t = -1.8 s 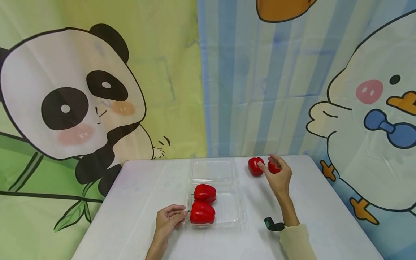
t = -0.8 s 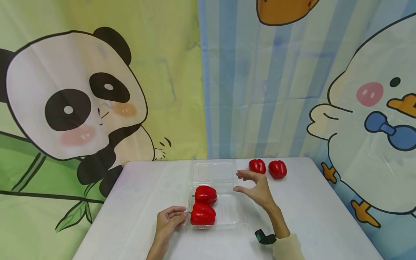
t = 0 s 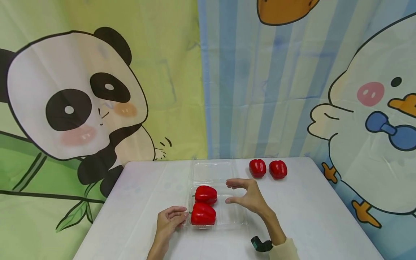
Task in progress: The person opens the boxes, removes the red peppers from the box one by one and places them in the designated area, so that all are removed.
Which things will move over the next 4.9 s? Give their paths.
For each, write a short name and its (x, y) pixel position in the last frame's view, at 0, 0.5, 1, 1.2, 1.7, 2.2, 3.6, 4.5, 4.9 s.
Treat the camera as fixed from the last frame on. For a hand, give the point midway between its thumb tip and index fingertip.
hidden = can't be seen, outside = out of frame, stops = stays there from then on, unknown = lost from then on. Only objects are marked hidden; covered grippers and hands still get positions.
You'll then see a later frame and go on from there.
right hand: (224, 192) (220, 197) (215, 201) (213, 203) (208, 208) (204, 213) (201, 215) (202, 214) (203, 212)

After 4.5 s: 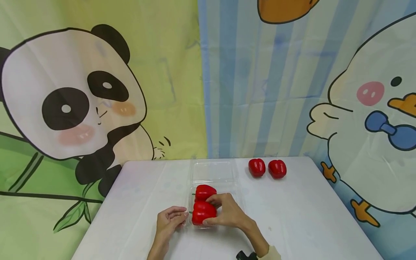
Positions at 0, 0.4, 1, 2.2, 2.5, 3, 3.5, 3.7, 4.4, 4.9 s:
red bell pepper: (204, 213) (205, 213) (207, 211) (223, 199) (225, 198) (227, 198) (230, 195) (231, 194) (238, 191) (239, 189)
right hand: (201, 214) (202, 212) (204, 210) (220, 198) (222, 196) (224, 196) (228, 195) (230, 194) (237, 190) (239, 189)

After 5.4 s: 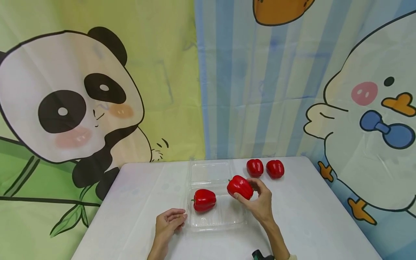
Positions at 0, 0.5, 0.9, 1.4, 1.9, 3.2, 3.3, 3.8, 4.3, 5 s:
red bell pepper: (240, 188) (246, 185) (249, 183) (252, 183) (255, 184) (259, 186) stops
right hand: (240, 188) (246, 185) (249, 184) (252, 184) (256, 184) (261, 186) stops

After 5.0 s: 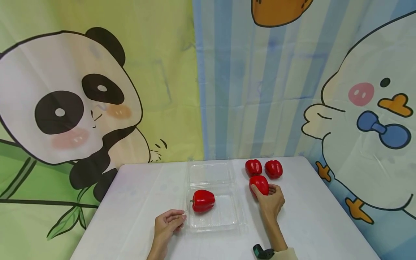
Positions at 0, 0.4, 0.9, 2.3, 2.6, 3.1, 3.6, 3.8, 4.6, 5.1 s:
right hand: (261, 186) (261, 186) (260, 187) (264, 184) (264, 182) (258, 179) (250, 181) (247, 182) (232, 188) (224, 191)

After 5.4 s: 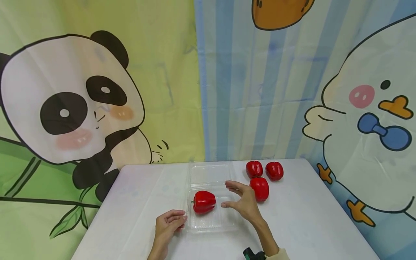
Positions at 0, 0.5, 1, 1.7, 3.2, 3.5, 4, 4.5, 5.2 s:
right hand: (222, 193) (217, 196) (214, 198) (211, 198) (205, 201) (203, 202) (204, 203) (204, 201) (207, 198)

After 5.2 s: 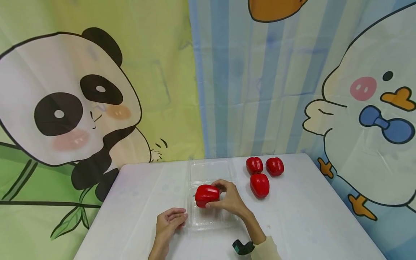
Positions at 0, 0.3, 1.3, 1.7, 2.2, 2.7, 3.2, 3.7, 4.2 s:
red bell pepper: (207, 196) (208, 194) (211, 192) (211, 192) (212, 191) stops
right hand: (207, 196) (208, 194) (210, 192) (210, 192) (212, 191) stops

